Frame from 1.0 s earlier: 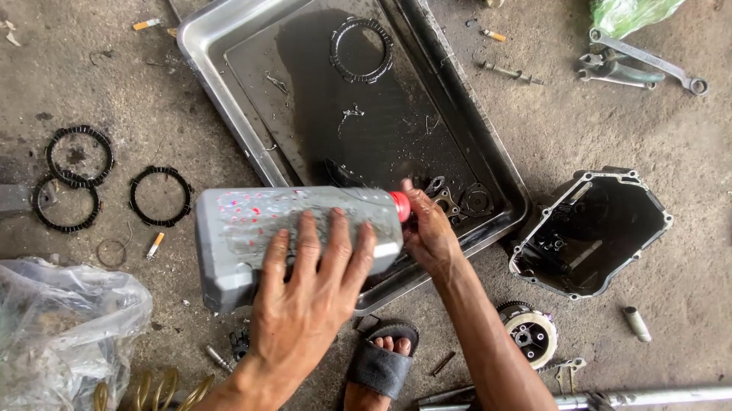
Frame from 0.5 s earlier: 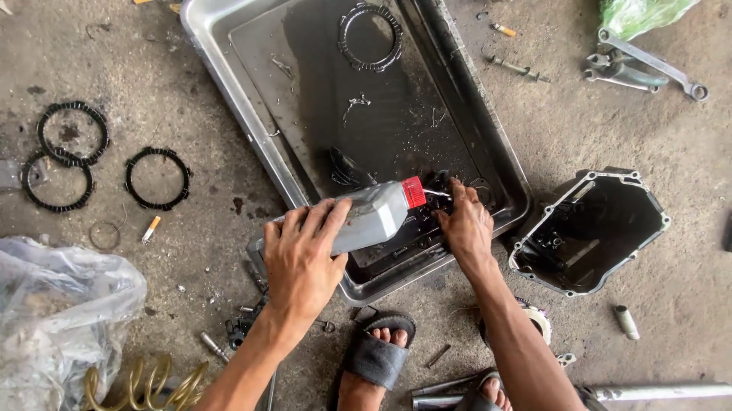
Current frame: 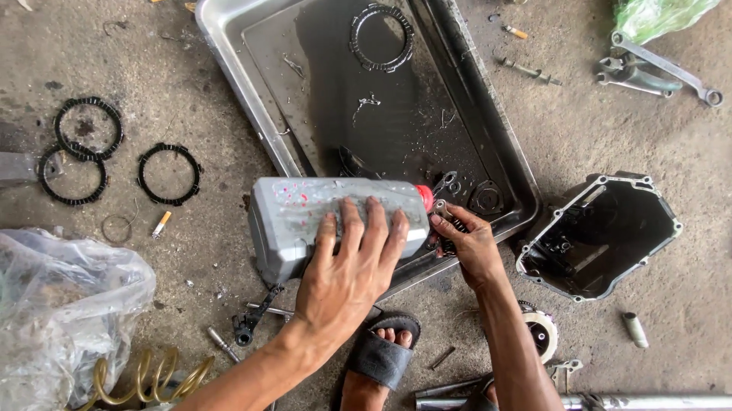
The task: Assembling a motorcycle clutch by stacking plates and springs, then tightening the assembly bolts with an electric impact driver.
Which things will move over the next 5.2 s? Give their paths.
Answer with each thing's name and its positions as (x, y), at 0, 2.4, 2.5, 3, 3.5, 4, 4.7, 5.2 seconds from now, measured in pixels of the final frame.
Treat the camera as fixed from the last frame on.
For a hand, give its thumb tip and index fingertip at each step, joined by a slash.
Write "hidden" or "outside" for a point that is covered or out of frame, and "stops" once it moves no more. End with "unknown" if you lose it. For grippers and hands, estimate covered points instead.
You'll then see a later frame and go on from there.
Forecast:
grey oil bottle with red cap: (337, 223) (209, 230) stops
bunch of clutch coil springs: (453, 226) outside outside outside outside outside outside outside
four-hole clutch lifter plate: (441, 209) hidden hidden hidden outside outside outside hidden
right hand: (433, 219)/(428, 208) outside outside outside outside outside outside outside

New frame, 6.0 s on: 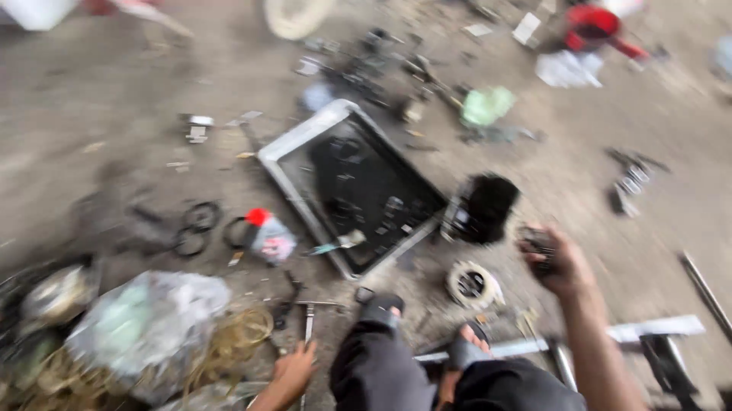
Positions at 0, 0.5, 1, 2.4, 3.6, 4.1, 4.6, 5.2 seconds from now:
metal air blow gun on coiled hose: (307, 348) (328, 330) stops
bunch of clutch coil springs: (540, 251) (464, 269) (483, 243) (499, 237) (485, 250) (481, 244) (481, 252) (482, 240)
left hand: (320, 363)/(319, 336) (440, 274)/(442, 266) (456, 276)/(452, 278) (461, 280)/(458, 279) (467, 305)/(469, 290) (468, 297)/(468, 282) (461, 300)/(459, 305) (463, 289)/(463, 282)
right hand: (541, 225)/(533, 225) (449, 276)/(440, 278) (492, 275)/(470, 284) (493, 286)/(499, 282) (480, 299)/(472, 295) (477, 296)/(471, 290) (477, 303)/(476, 296) (480, 287)/(479, 278)

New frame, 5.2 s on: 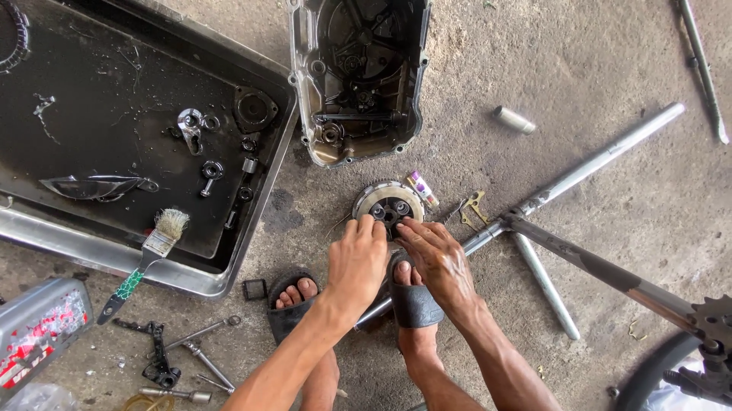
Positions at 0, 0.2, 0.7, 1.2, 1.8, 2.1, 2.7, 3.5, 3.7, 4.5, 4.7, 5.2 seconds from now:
four-hole clutch lifter plate: hidden hidden (395, 255) (391, 224) (392, 219) (392, 218) (393, 219) (392, 218) (393, 217) (392, 213) (394, 209) (392, 214)
left hand: (383, 250)/(379, 234) (375, 253)/(373, 243) (362, 250)/(360, 236) (394, 251)/(380, 201) (392, 240)/(378, 205) (392, 239)/(378, 205) (396, 240)/(382, 203) (392, 236)/(383, 210) (393, 237)/(383, 209) (373, 228)/(382, 212) (372, 230)/(382, 212) (378, 231)/(379, 212)
right hand: (407, 241)/(402, 227) (435, 248)/(433, 227) (418, 257)/(410, 254) (405, 217)/(402, 222) (444, 229)/(442, 198) (441, 221)/(443, 209) (408, 217)/(406, 208) (414, 216)/(402, 207) (415, 216)/(412, 209) (405, 211)/(417, 212) (400, 219)/(404, 209) (401, 212)/(394, 206)

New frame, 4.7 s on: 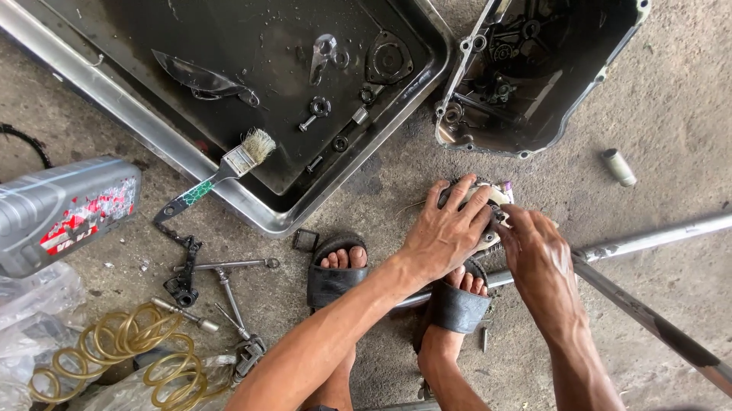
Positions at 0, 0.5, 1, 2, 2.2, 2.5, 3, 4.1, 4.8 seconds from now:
four-hole clutch lifter plate: (494, 216) (494, 220) (487, 221) (476, 223) (476, 222) (474, 221) (475, 222) (481, 222) (481, 222)
left hand: (468, 229)/(484, 215) (478, 232)/(486, 214) (482, 229)/(496, 201) (406, 176)/(399, 175) (310, 135)/(295, 116) (305, 148)/(297, 142) (313, 174)/(307, 166) (243, 114)/(229, 71) (275, 129)/(266, 110)
right hand: (502, 228)/(506, 219) (507, 222)/(500, 213) (505, 225)/(507, 212) (505, 226)/(509, 220) (493, 228)/(513, 219) (490, 224)/(508, 226) (490, 227)/(507, 218) (420, 249)/(417, 225) (539, 76)/(532, 75)

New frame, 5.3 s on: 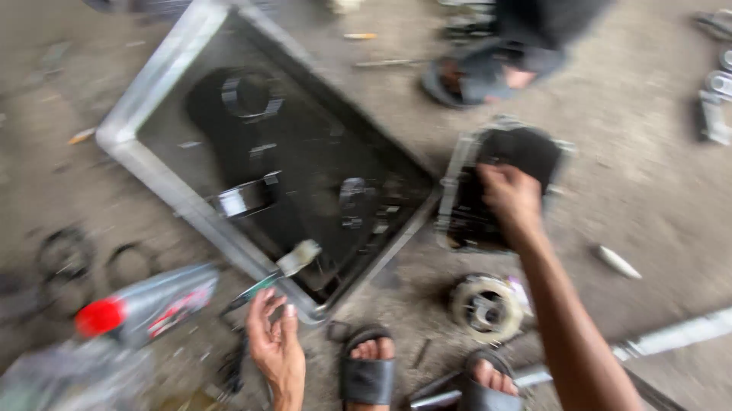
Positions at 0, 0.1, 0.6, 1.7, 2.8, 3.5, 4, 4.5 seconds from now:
grey oil bottle with red cap: (151, 305) (151, 305) (202, 285) (258, 276) (248, 302) (138, 312) stops
handful of clutch bolts: (450, 222) (437, 227) (374, 251) (362, 265) (377, 252) (363, 249) (368, 261) hidden
left hand: (285, 311)/(261, 295) (216, 336)/(178, 340) (213, 305)/(180, 280) (310, 288)/(321, 265) (250, 318)/(237, 285) (238, 401)/(239, 394) outside outside
right hand: (487, 172)/(484, 173) (493, 196)/(492, 184) (389, 237)/(364, 228) (357, 245)/(350, 253) (372, 218)/(366, 243) (364, 231)/(352, 238) (372, 241)/(367, 261) unknown

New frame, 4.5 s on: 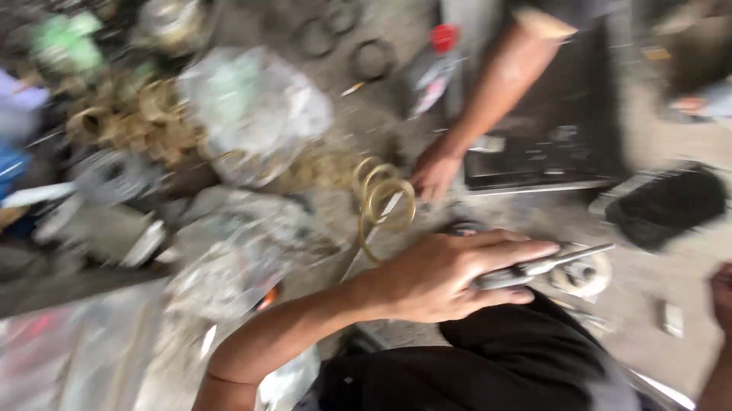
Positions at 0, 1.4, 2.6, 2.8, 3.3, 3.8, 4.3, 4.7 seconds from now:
metal air blow gun on coiled hose: (520, 272) (602, 275) (375, 205) stops
handful of clutch bolts: hidden outside (556, 256) (557, 252) (557, 253) (557, 252) (559, 253) (603, 273)
left hand: (525, 298)/(555, 245) (624, 307)/(647, 283) (550, 262)/(557, 250) (550, 260)/(556, 251) (548, 254)/(552, 247) (551, 255)/(557, 246) (550, 254)/(555, 250) (548, 239)/(553, 233)

